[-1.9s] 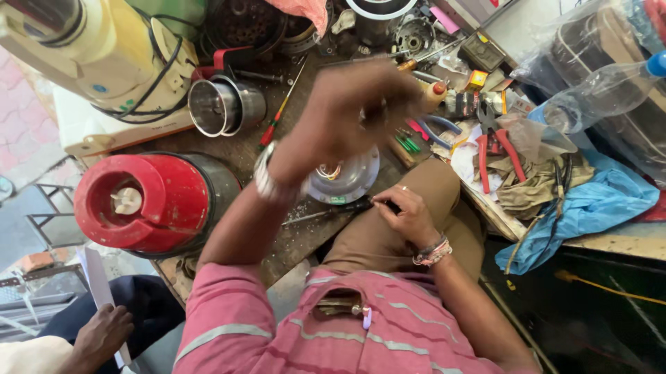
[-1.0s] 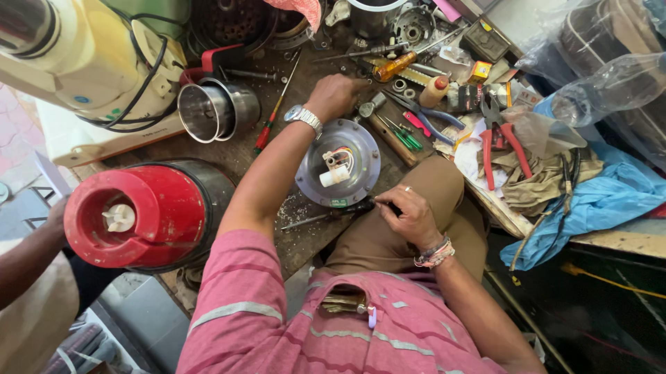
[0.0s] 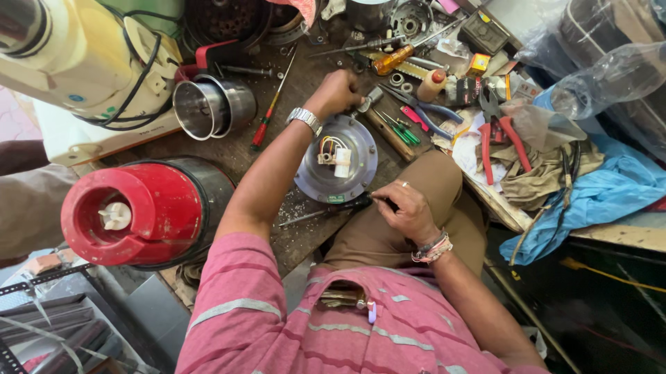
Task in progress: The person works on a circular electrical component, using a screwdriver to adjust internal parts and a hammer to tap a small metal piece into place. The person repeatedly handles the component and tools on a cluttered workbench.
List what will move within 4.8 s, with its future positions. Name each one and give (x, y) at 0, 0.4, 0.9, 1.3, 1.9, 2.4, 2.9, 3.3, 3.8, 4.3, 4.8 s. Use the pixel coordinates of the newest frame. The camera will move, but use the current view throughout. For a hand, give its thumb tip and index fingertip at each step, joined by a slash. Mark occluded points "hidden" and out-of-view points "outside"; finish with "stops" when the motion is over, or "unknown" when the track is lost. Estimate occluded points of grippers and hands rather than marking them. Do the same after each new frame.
short steel shaft: (427, 63) (427, 63) (427, 63) (431, 57) (421, 103) (373, 78) (374, 63) (366, 86) (366, 79) (382, 85) (361, 88)
left hand: (363, 100)/(355, 92) (354, 90)/(352, 83) (355, 100)/(356, 91) (353, 97)/(353, 89) (358, 99)/(352, 89) (340, 83)/(342, 78) (343, 81)/(345, 74) (343, 90)/(346, 82) (346, 96)/(351, 85) (346, 90)/(346, 81) (340, 88)/(345, 79)
right hand: (376, 197)/(376, 193) (422, 154)/(419, 151) (437, 63)/(427, 55) (444, 64)/(448, 57) (416, 93)/(419, 86) (377, 74)/(382, 67) (379, 66)/(387, 58) (362, 77)/(368, 72) (366, 83)/(372, 74) (385, 75)/(386, 73) (361, 81)/(367, 73)

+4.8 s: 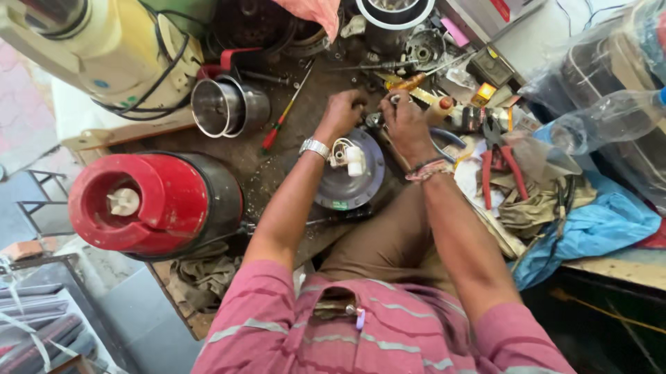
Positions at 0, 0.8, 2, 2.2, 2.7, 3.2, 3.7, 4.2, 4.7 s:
short steel shaft: (389, 106) (401, 99) (383, 110) (389, 100) (388, 102) (388, 108) (383, 105) (380, 108) (400, 116)
left hand: (360, 107)/(365, 99) (360, 107)/(363, 102) (360, 110)/(364, 102) (359, 110)/(363, 105) (360, 108)/(364, 100) (364, 109)/(368, 100) (361, 102)/(365, 92) (361, 108)/(366, 100) (371, 120)/(374, 108)
right hand: (385, 102)/(390, 96) (396, 96)/(401, 90) (385, 101)/(391, 94) (386, 95)/(392, 91) (383, 96)/(392, 90) (374, 103)/(382, 96) (368, 98)/(375, 92) (370, 107)/(378, 100) (397, 128)/(411, 121)

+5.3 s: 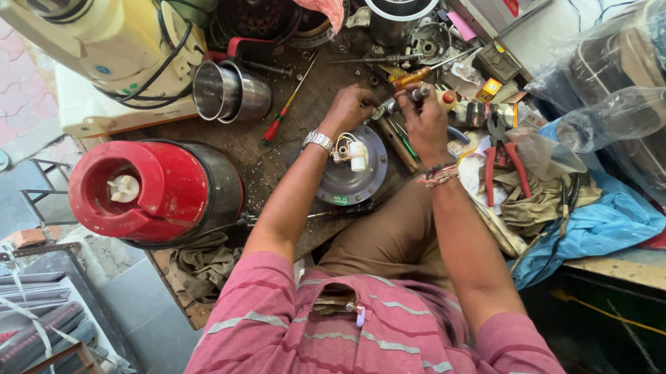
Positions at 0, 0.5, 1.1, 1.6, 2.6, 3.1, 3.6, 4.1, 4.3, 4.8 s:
short steel shaft: (410, 98) (416, 87) (412, 75) (417, 72) (404, 122) (403, 127) (419, 111) (424, 117) (417, 109) (427, 121)
left hand: (372, 112)/(375, 103) (366, 101)/(370, 91) (363, 95)/(367, 86) (364, 94)/(364, 86) (372, 114)/(374, 104) (376, 103)/(378, 99) (372, 109)/(375, 101) (373, 114)/(378, 105) (368, 100)/(373, 89) (371, 106)/(372, 101)
right hand: (403, 97)/(408, 90) (412, 86)/(417, 80) (409, 83)/(413, 79) (409, 86)/(413, 81) (401, 130)/(414, 127) (398, 135)/(409, 128) (417, 118)/(419, 104) (419, 114)/(430, 107) (414, 103)/(420, 98) (426, 116)/(431, 113)

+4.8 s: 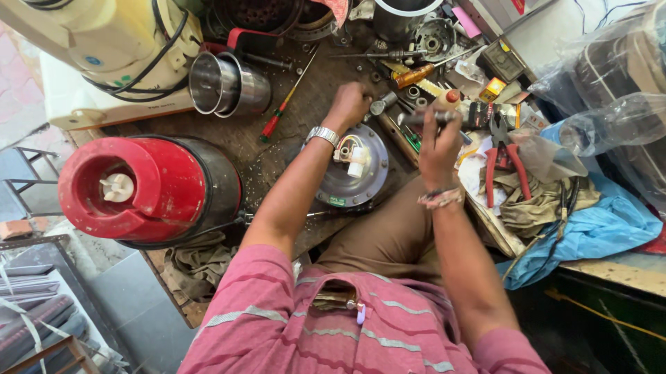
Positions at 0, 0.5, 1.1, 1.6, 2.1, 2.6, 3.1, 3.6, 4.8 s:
short steel shaft: (429, 117) (423, 136) (396, 116) (421, 121) (422, 123) (431, 135) (417, 112) (389, 94) (403, 103)
wooden-handled ball-peen hammer: (395, 132) (395, 132) (390, 115) (395, 121) stops
left hand: (371, 100)/(371, 95) (375, 95)/(385, 87) (371, 98)/(372, 96) (375, 101)/(373, 85) (378, 108)/(383, 97) (373, 102)/(376, 93) (364, 85)/(366, 79) (362, 84)/(360, 70) (374, 100)/(375, 91)
right hand: (428, 112)/(433, 109) (422, 121)/(428, 117) (387, 125)/(399, 120) (408, 123)/(414, 113) (417, 123)/(425, 116) (423, 133)/(435, 127) (408, 107)/(419, 98) (376, 91)/(389, 79) (406, 113)/(410, 102)

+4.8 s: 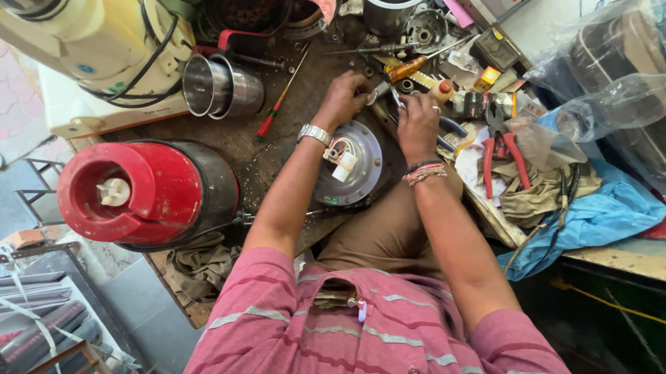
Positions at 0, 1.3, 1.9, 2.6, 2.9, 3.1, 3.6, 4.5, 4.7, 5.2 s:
round grey motor housing with white capacitor: (347, 163) (340, 166) (337, 137) (338, 135) (338, 134) (338, 135) (338, 140) (340, 159) stops
small metal ring: (368, 98) hidden (383, 137) (376, 138) (376, 138) (377, 138) (378, 145) hidden hidden hidden
left hand: (368, 98)/(369, 89) (309, 154)/(302, 141) (299, 124)/(298, 112) (301, 122)/(301, 111) (301, 122)/(301, 110) (303, 123)/(302, 110) (308, 115)/(302, 106) (356, 98)/(352, 91) (370, 96)/(371, 88) (351, 70)/(347, 67)
right hand: (401, 110)/(404, 98) (395, 150)/(393, 148) (384, 134)/(382, 132) (379, 138)/(378, 133) (378, 138)/(378, 134) (378, 137)/(377, 134) (379, 142)/(377, 138) (398, 110)/(406, 98) (398, 117)/(407, 105) (396, 109)/(407, 90)

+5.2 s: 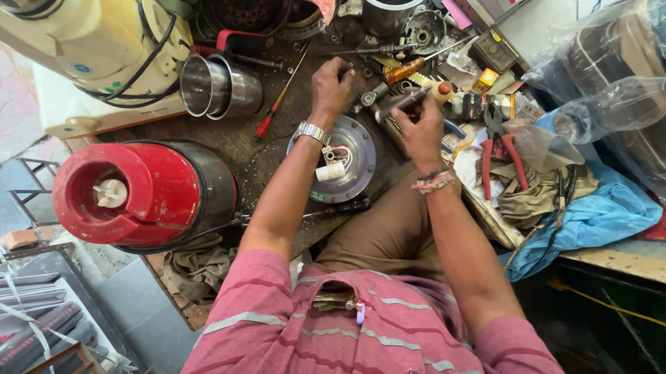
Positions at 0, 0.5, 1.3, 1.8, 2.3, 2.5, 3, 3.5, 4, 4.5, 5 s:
short steel shaft: (405, 103) (392, 84) (379, 87) (402, 94) (401, 104) stops
left hand: (351, 71)/(346, 69) (335, 68)/(331, 66) (357, 76)/(352, 72) (369, 101)/(371, 93) (373, 99)/(379, 84) (366, 92)/(368, 80) (300, 130)/(299, 125) (295, 128)/(295, 126) (290, 131)/(290, 128) stops
right hand: (395, 111)/(407, 92) (380, 86)/(384, 76) (375, 95)/(382, 86) (398, 110)/(411, 93) (383, 105)/(377, 90) (390, 115)/(385, 105) (380, 171)/(380, 164) (371, 177)/(369, 166) (380, 154)/(379, 149) stops

